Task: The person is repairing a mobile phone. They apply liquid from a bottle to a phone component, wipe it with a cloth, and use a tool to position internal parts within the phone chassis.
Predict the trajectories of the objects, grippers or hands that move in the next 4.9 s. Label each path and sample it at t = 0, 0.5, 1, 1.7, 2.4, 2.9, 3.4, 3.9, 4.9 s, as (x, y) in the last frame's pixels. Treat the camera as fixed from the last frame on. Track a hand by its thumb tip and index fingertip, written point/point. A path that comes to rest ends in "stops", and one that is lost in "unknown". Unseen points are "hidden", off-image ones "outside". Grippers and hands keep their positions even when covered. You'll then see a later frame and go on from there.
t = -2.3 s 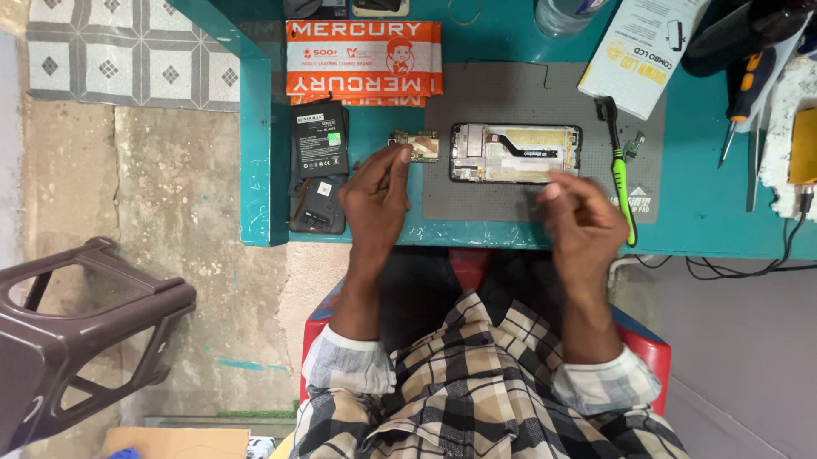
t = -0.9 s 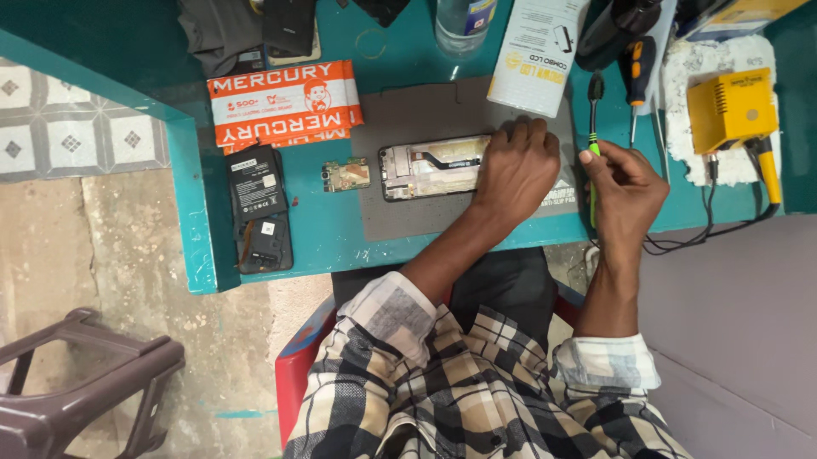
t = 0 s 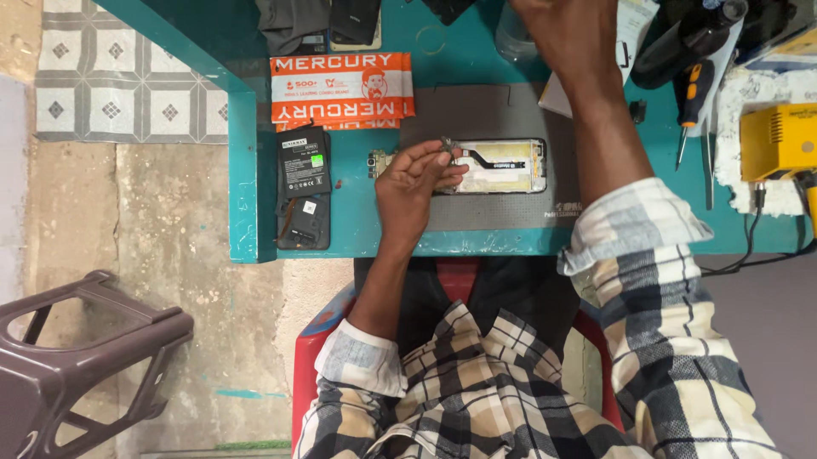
small green circuit board: (448, 148) (446, 157) (463, 163) (472, 167) (479, 184) stops
clear spray bottle: (563, 48) (587, 54) (551, 236) (526, 230) (538, 241) (530, 255) stops
left hand: (442, 158)/(441, 144) (437, 164)/(435, 148) (454, 168)/(456, 160) (463, 173)/(466, 161) (467, 183)/(479, 171) (475, 191)/(482, 172) stops

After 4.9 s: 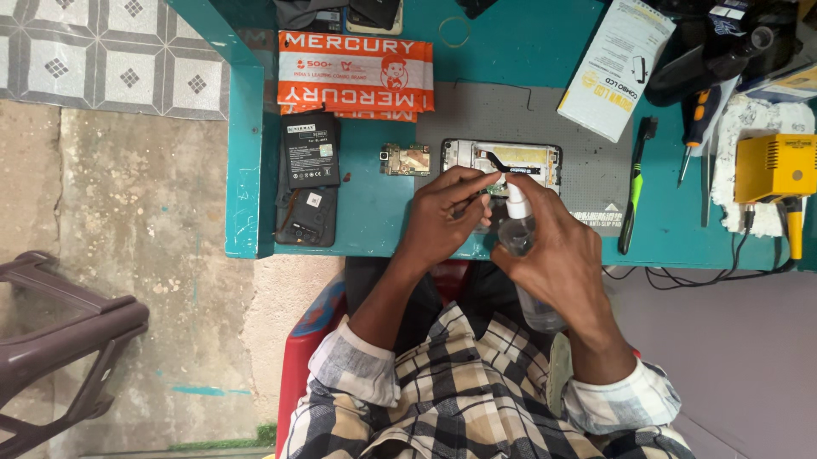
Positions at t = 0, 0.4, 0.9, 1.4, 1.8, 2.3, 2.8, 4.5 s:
small green circuit board: (497, 189) (496, 189) (457, 179) (458, 200) (479, 230) (496, 230) (501, 231) (473, 215)
clear spray bottle: (529, 259) (529, 261) (571, 279) (587, 289) (563, 298) (525, 294) (524, 295) (558, 33)
left hand: (486, 201)/(499, 173) (485, 201)/(497, 176) (446, 180)/(446, 170) (450, 210)/(455, 199) (476, 236)/(470, 208) (489, 235)/(488, 213) (495, 237)/(495, 215) (468, 216)/(466, 196)
right hand: (503, 250)/(514, 175) (504, 249)/(514, 177) (538, 268)/(591, 200) (555, 284)/(618, 222) (528, 304)/(573, 240) (498, 286)/(515, 221) (501, 285)/(518, 224) unknown

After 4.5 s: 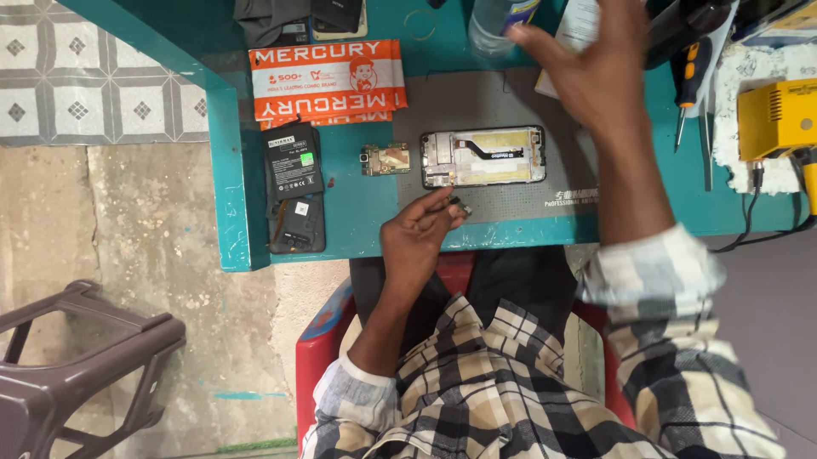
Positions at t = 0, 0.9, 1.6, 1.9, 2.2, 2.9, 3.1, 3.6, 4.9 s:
small green circuit board: (460, 205) (489, 152) (492, 168) (481, 160) (491, 164) (481, 162) (474, 163) (467, 163) (482, 175)
green and black toothbrush: hidden (620, 166) (572, 172) (564, 167) (574, 161) (564, 154) (562, 154) (569, 159) (556, 188)
left hand: (454, 208)/(451, 188) (477, 151)/(478, 141) (474, 159)/(480, 153) (467, 156)/(471, 150) (474, 163)/(479, 157) (469, 163)/(474, 155) (465, 161)/(469, 155) (455, 165)/(457, 159) (472, 182)/(480, 169)

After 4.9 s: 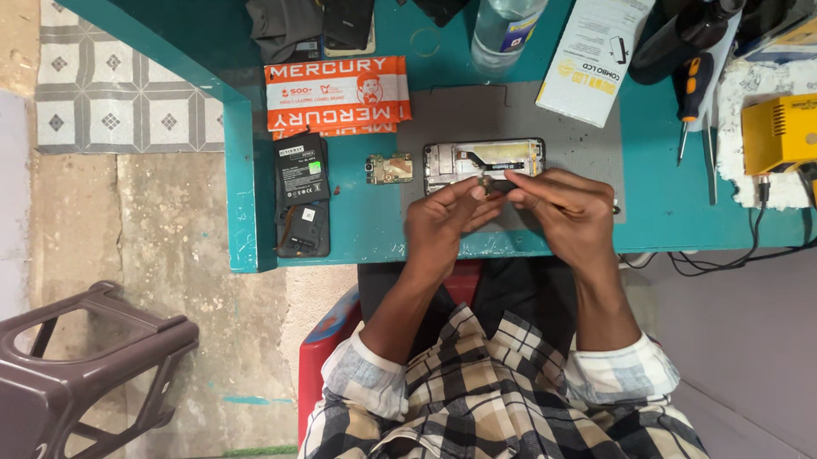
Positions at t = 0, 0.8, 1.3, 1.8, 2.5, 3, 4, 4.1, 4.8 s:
small green circuit board: (486, 185) (476, 186) (476, 185) (478, 183) (464, 168) (474, 179) (485, 202) (485, 206) (478, 199)
green and black toothbrush: (554, 198) (545, 198) (540, 194) (546, 189) (515, 193) (528, 211) (549, 184) (557, 185) (540, 224)
left hand: (476, 191)/(485, 179) (472, 194)/(481, 178) (472, 197)/(480, 179) (474, 194)/(479, 176) (453, 175)/(468, 163) (469, 186)/(476, 182) (485, 212)/(491, 206) (476, 204)/(485, 200) (467, 199)/(473, 187)
right hand: (511, 195)/(509, 170) (499, 193)/(502, 181) (492, 191)/(494, 179) (497, 189)/(500, 173) (482, 177)/(490, 166) (488, 194)/(499, 181) (502, 204)/(514, 174) (512, 194)/(523, 153) (500, 218)/(500, 193)

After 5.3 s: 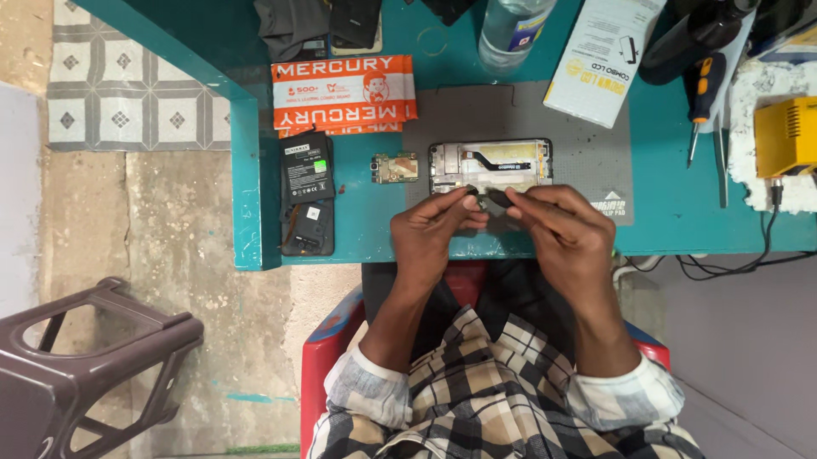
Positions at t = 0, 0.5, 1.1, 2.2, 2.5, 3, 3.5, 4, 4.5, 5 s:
small green circuit board: (480, 199) (472, 203) (471, 204) (465, 198) (471, 194) (467, 197) (472, 200) (484, 204) (499, 200) (495, 203)
green and black toothbrush: (546, 219) (570, 171) (558, 168) (546, 215) (538, 194) (547, 189) (581, 168) (545, 211) (551, 213) (563, 205)
left hand: (468, 203)/(471, 188) (465, 205)/(466, 190) (465, 204)/(466, 190) (462, 207)/(455, 176) (466, 210)/(463, 182) (464, 212)/(462, 186) (467, 214)/(461, 177) (478, 217)/(477, 171) (488, 206)/(493, 189) (481, 205)/(487, 192)
right hand: (515, 211)/(507, 188) (522, 190)/(500, 181) (517, 181)/(498, 172) (510, 211)/(506, 193) (499, 196)/(485, 178) (499, 205)/(480, 192) (521, 178)/(505, 170) (510, 213)/(497, 197) (508, 202)/(510, 190) (512, 207)/(511, 184)

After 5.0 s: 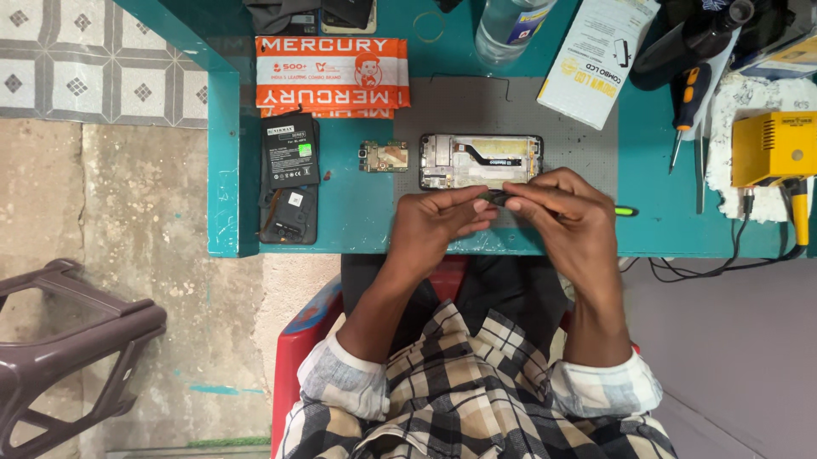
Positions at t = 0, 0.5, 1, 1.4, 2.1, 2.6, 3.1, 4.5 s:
small green circuit board: (492, 199) (481, 205) (473, 200) (475, 195) (472, 199) (472, 194) (468, 185) (489, 228)
green and black toothbrush: (562, 204) (550, 191) (544, 179) (551, 175) (539, 183) (539, 178) (581, 170) (557, 216)
left hand: (478, 200)/(484, 188) (479, 210)/(483, 192) (468, 207)/(470, 186) (469, 205)/(469, 172) (468, 205)/(465, 167) (469, 203)/(468, 166) (459, 195)/(459, 166) (481, 227)/(491, 220)
right hand: (511, 203)/(512, 180) (494, 207)/(494, 190) (485, 202)/(486, 187) (490, 192)/(489, 176) (491, 199)/(489, 182) (487, 188)/(485, 174) (519, 171)/(523, 153) (507, 228)/(508, 216)

